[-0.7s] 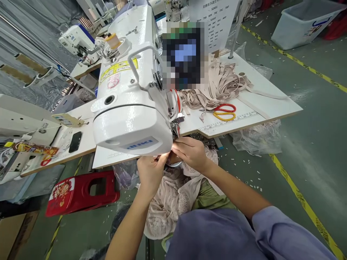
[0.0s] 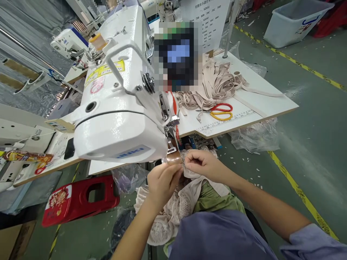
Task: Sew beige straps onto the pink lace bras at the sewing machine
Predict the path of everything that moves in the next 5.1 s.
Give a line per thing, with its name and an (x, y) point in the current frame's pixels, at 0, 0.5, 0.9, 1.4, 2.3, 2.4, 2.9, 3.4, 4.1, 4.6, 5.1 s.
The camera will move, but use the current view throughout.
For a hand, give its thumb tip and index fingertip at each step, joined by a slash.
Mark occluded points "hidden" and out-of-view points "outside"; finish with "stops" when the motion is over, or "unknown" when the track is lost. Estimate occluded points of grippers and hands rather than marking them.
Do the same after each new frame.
pink lace bra with beige strap: hidden hidden hidden hidden hidden hidden hidden hidden hidden (151, 243) outside
left hand: (180, 167)/(181, 166) (167, 155)/(168, 158) (166, 155)/(167, 158) (166, 154)/(167, 158) (166, 155)/(167, 159) (166, 155)/(168, 159) (166, 154)/(166, 163) (168, 157)/(163, 171) (152, 234)/(148, 226) (143, 245)/(151, 243) outside
right hand: (186, 164)/(190, 168) (188, 158)/(190, 161) (189, 160)/(191, 163) (188, 161)/(190, 164) (188, 163)/(189, 165) (187, 163)/(189, 165) (185, 159)/(184, 161) (172, 151)/(168, 152) (195, 145)/(199, 147) (176, 147)/(182, 141) (202, 130)/(202, 127)

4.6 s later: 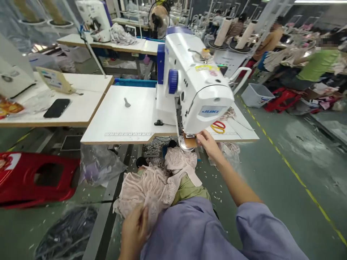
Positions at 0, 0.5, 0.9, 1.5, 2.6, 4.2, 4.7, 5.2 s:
pink lace bra with beige strap: (152, 209) (236, 201) (191, 177) hidden (208, 166) (194, 160) stops
left hand: (145, 209)/(150, 210) (221, 191)/(221, 196) (183, 172)/(183, 166) unknown
right hand: (196, 135)/(196, 133) (209, 132)/(207, 131) (206, 117)/(202, 120) (208, 97)/(204, 101) (207, 147)/(198, 153) unknown

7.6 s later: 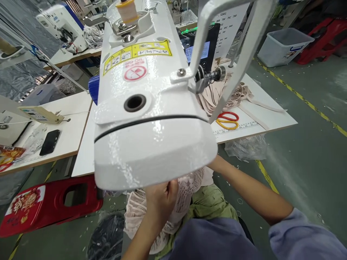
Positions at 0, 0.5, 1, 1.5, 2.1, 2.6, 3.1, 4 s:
pink lace bra with beige strap: (185, 192) (179, 192) (182, 190) (181, 188) (188, 193) (193, 197) (197, 220) (197, 243)
left hand: (173, 176)/(177, 168) (161, 176)/(163, 175) (166, 172)/(165, 190) (163, 178)/(165, 180) unknown

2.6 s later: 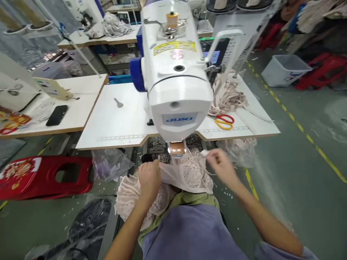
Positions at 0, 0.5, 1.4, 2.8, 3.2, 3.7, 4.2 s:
pink lace bra with beige strap: (185, 176) (186, 191) (185, 202) (189, 184) (187, 183) (186, 184) (189, 183)
left hand: (158, 165)/(160, 162) (182, 178)/(181, 182) (180, 186)/(184, 190) (181, 171)/(185, 171) (180, 170)/(183, 170) (182, 168)/(184, 168) (180, 167)/(182, 171)
right hand: (209, 154)/(211, 158) (186, 180)/(185, 177) (187, 196)/(185, 202) (186, 163)/(185, 169) (189, 168)/(184, 171) (189, 170)/(184, 173) (186, 166)/(184, 170)

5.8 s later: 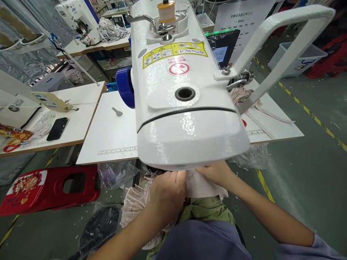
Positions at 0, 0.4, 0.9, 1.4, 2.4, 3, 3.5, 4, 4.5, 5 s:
red and yellow scissors: (245, 123) (245, 123) (245, 123) (245, 123) (245, 123) (245, 123) (232, 127) (220, 215) (206, 211) (196, 212)
pink lace bra with beige strap: (202, 186) (203, 184) (200, 182) (198, 181) (180, 199) (184, 205) (200, 199) (192, 203) (187, 205) (185, 206)
left hand: (179, 176)/(185, 168) (179, 175)/(184, 169) (179, 175)/(182, 169) (176, 176)/(171, 173) (172, 184)/(174, 188) (176, 187)/(181, 194) (182, 186)/(181, 197) (180, 182)/(183, 190) (176, 183)/(179, 193) (177, 183)/(182, 191)

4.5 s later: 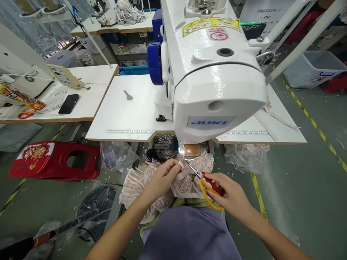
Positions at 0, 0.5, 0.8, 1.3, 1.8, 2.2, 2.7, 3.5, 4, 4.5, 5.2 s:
red and yellow scissors: (206, 185) (198, 184) (200, 185) (233, 129) (242, 124) stops
pink lace bra with beige strap: (187, 183) (185, 185) (185, 183) (196, 181) (204, 186) (207, 173) (199, 163) (201, 161) (199, 160) (203, 160) (201, 172)
left hand: (179, 163)/(180, 173) (180, 164)/(183, 172) (179, 162)/(179, 171) (179, 167)/(183, 169) (211, 186)/(201, 191) (192, 161)/(192, 155) (188, 154)/(189, 152) (183, 156)/(184, 153) (183, 155)/(184, 152) (186, 154)/(186, 151) (181, 161)/(186, 159)
right hand: (208, 189)/(201, 177) (198, 190)/(193, 176) (202, 189)/(196, 177) (232, 131)/(233, 127) (196, 208)/(189, 179) (201, 144)/(202, 148) (194, 134)/(194, 136) (192, 132)/(189, 132) (195, 132)/(193, 134) (198, 134)/(196, 135) (205, 147)/(198, 152)

